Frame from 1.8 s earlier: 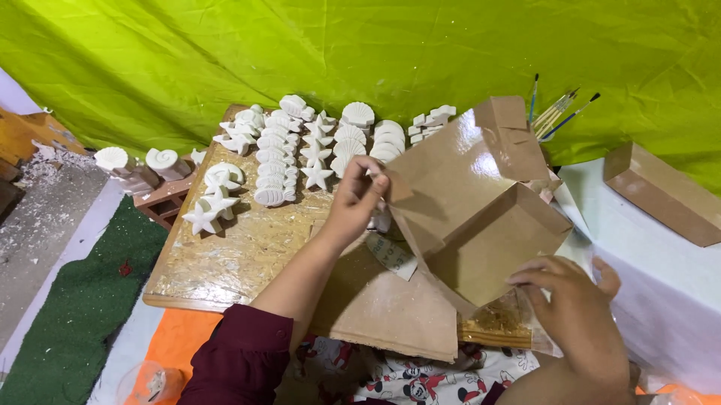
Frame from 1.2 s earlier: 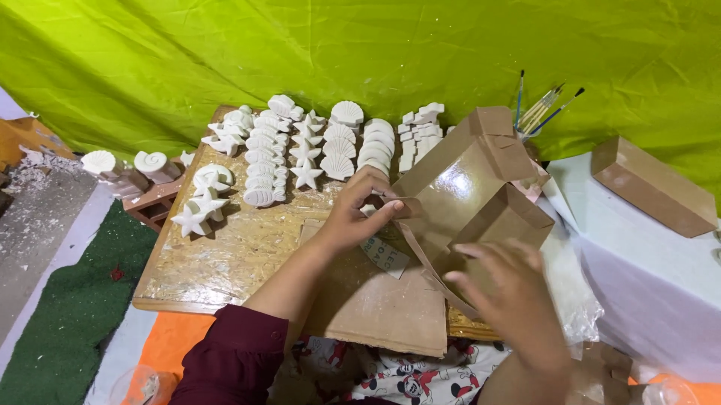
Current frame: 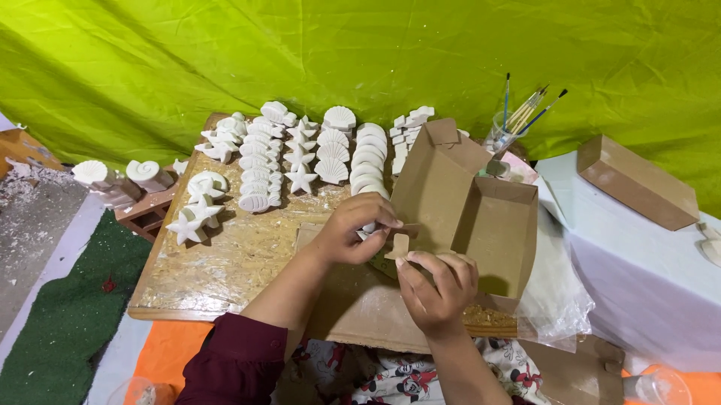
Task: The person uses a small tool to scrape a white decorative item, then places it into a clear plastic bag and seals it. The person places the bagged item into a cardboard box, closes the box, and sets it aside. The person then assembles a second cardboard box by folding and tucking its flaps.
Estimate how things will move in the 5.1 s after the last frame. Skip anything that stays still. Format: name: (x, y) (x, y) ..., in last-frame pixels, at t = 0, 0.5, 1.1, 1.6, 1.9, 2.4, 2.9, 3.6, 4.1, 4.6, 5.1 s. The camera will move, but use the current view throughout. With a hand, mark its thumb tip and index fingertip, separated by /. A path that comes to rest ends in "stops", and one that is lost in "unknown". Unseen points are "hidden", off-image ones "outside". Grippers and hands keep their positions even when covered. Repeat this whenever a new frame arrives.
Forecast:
left hand: (382, 229)/(396, 228) (388, 236)/(395, 241) (383, 238)/(402, 238) (389, 240)/(404, 233) (391, 240)/(393, 237) (392, 231)/(399, 232) (396, 239)/(401, 233) (398, 236)/(397, 236) (393, 236)/(397, 233) (395, 237)/(398, 234) (397, 241)/(400, 240)
right hand: (401, 253)/(401, 263) (408, 249)/(398, 262) (403, 243)/(406, 262) (412, 248)/(414, 262) (411, 248)/(412, 259) (411, 241)/(414, 257) (412, 241)/(415, 262) (418, 244)/(420, 255) (419, 244)/(421, 259) (415, 242)/(418, 265) (416, 242)/(415, 263)

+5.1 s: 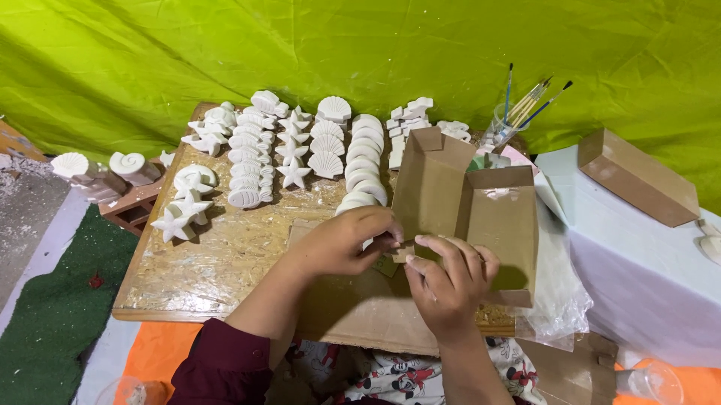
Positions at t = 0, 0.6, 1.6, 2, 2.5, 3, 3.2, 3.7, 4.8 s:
brown cardboard box with hinged lid: (464, 211) (470, 210) (469, 212) (469, 212) (472, 215) (548, 212) (534, 238) (483, 260) (437, 190)
left hand: (394, 244)/(398, 244) (401, 255)/(405, 245) (406, 255)/(414, 251) (400, 245)/(409, 253) (405, 242)/(413, 217) (403, 229)/(408, 207) (395, 218)/(403, 198) (394, 250)/(393, 214) (390, 218)/(385, 213)
right hand: (415, 245)/(413, 267) (416, 247)/(417, 261) (418, 272)/(423, 259) (421, 264)/(423, 263) (423, 265)/(425, 254) (617, 310)/(637, 298) (647, 380)/(647, 351) (652, 346)/(605, 276) (476, 252)/(485, 224)

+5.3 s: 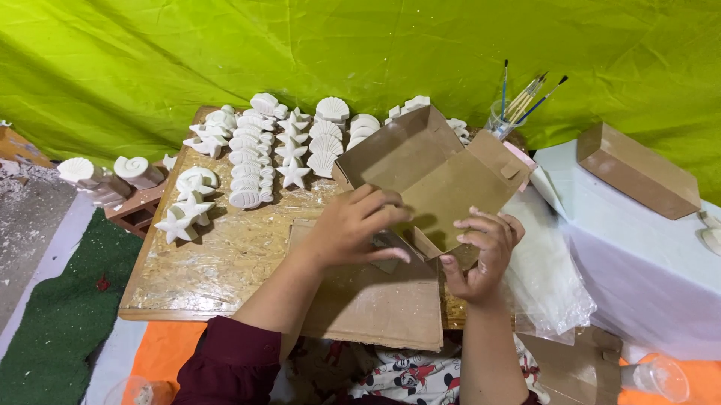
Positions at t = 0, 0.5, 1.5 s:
left hand: (415, 257)/(411, 217) (412, 241)/(405, 243) (414, 244)/(414, 253)
right hand: (438, 257)/(458, 240) (438, 263)/(442, 244) (435, 258)/(426, 238)

